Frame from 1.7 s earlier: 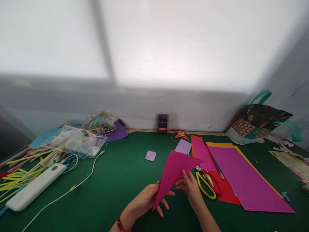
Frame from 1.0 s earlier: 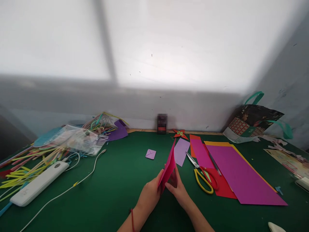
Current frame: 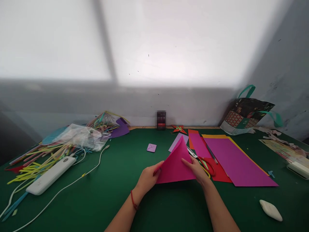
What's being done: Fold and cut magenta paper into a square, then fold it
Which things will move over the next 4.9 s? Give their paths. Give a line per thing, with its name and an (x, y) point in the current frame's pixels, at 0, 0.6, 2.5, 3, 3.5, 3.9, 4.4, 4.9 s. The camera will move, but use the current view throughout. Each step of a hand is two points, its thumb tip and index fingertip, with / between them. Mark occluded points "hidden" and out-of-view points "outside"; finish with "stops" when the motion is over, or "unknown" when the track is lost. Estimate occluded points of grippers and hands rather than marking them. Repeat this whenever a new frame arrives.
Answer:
magenta paper square: (177, 165) (172, 168) (173, 174) (173, 203) (172, 185) (165, 167) (169, 172) (168, 172)
left hand: (160, 168)/(165, 162) (159, 167)/(161, 165) (155, 174)/(159, 169) (163, 175)/(172, 178) (169, 181)/(171, 174) (165, 166)/(159, 164) (160, 162)/(163, 165) (158, 160)/(160, 164)
right hand: (182, 159)/(179, 153) (182, 164)/(179, 162) (186, 172)/(180, 162) (185, 182)/(180, 181) unknown

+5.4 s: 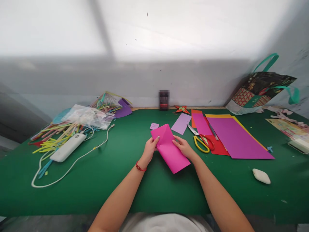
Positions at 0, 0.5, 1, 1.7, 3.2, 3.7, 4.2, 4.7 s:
magenta paper square: (169, 149) (167, 145) (165, 140) (174, 153) (173, 161) (173, 161) (175, 165) (175, 165)
left hand: (160, 136)/(161, 138) (157, 135)/(156, 135) (163, 137)/(161, 136) (174, 149)/(173, 147) (166, 140)/(166, 141) (166, 140)/(166, 141) (164, 138)/(164, 143) (163, 138)/(162, 144)
right hand: (172, 141)/(168, 137) (174, 143)/(169, 141) (170, 143)/(167, 143) (179, 134)/(176, 133) (179, 134)/(178, 141) (179, 134)/(178, 141) (177, 136)/(178, 142) (176, 136)/(177, 142)

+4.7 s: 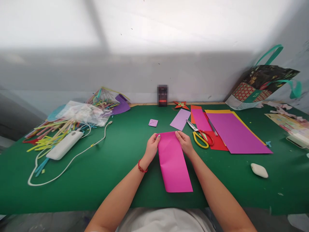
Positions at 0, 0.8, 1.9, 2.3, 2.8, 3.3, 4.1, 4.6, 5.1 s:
magenta paper square: (173, 161) (176, 162) (175, 162) (177, 164) (183, 169) (183, 168) (181, 165) (180, 164) (179, 163)
left hand: (162, 134)/(160, 141) (163, 135)/(162, 142) (163, 136)/(165, 139) (163, 136)/(164, 140) (165, 143)/(160, 149) (163, 138)/(162, 144) (165, 137)/(163, 145) (162, 136)/(164, 144) (164, 138)/(162, 147)

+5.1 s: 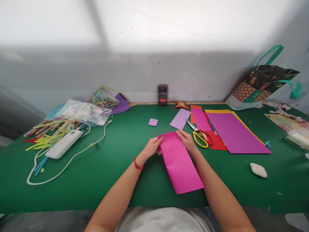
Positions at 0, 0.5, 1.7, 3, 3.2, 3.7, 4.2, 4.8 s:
left hand: (164, 137)/(162, 146) (167, 139)/(164, 149) (169, 143)/(165, 155) (167, 138)/(167, 144) (167, 138)/(166, 145) (167, 138)/(166, 145) (167, 138)/(165, 145) (162, 135)/(162, 145)

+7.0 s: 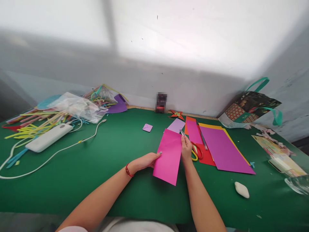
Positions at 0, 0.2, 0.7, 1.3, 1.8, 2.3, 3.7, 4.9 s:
magenta paper square: (168, 157) (168, 156) (168, 155) (168, 172) (169, 173) (170, 172) (170, 171) (167, 166)
left hand: (163, 152)/(163, 162) (164, 153)/(161, 163) (164, 157)/(162, 166) (155, 141)/(159, 145) (158, 145)/(161, 143) (158, 145)/(160, 141) (159, 146)/(154, 158) (165, 156)/(157, 162)
right hand: (182, 136)/(180, 141) (182, 136)/(180, 141) (183, 135)/(181, 141) (168, 141)/(166, 146) (170, 141)/(166, 144) (169, 141)/(166, 144) (170, 140)/(167, 144) (174, 139)/(172, 144)

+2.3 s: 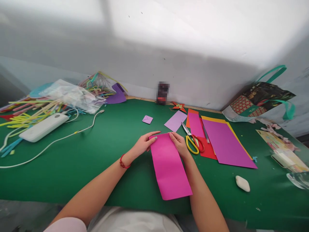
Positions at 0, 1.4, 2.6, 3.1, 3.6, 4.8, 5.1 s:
magenta paper square: (169, 166) (169, 164) (166, 159) (167, 160) (168, 158) (166, 152) (167, 150)
left hand: (157, 137)/(160, 133) (159, 139)/(153, 150) (164, 149)/(156, 154) (165, 151)/(155, 157) (164, 145)/(158, 153) (164, 147)/(162, 153) (165, 149)/(164, 154)
right hand: (170, 134)/(166, 137) (171, 133)/(168, 137) (175, 131)/(172, 137) (174, 132)/(173, 137) (175, 131)/(174, 137) (180, 130)/(178, 136) (183, 129)/(180, 134)

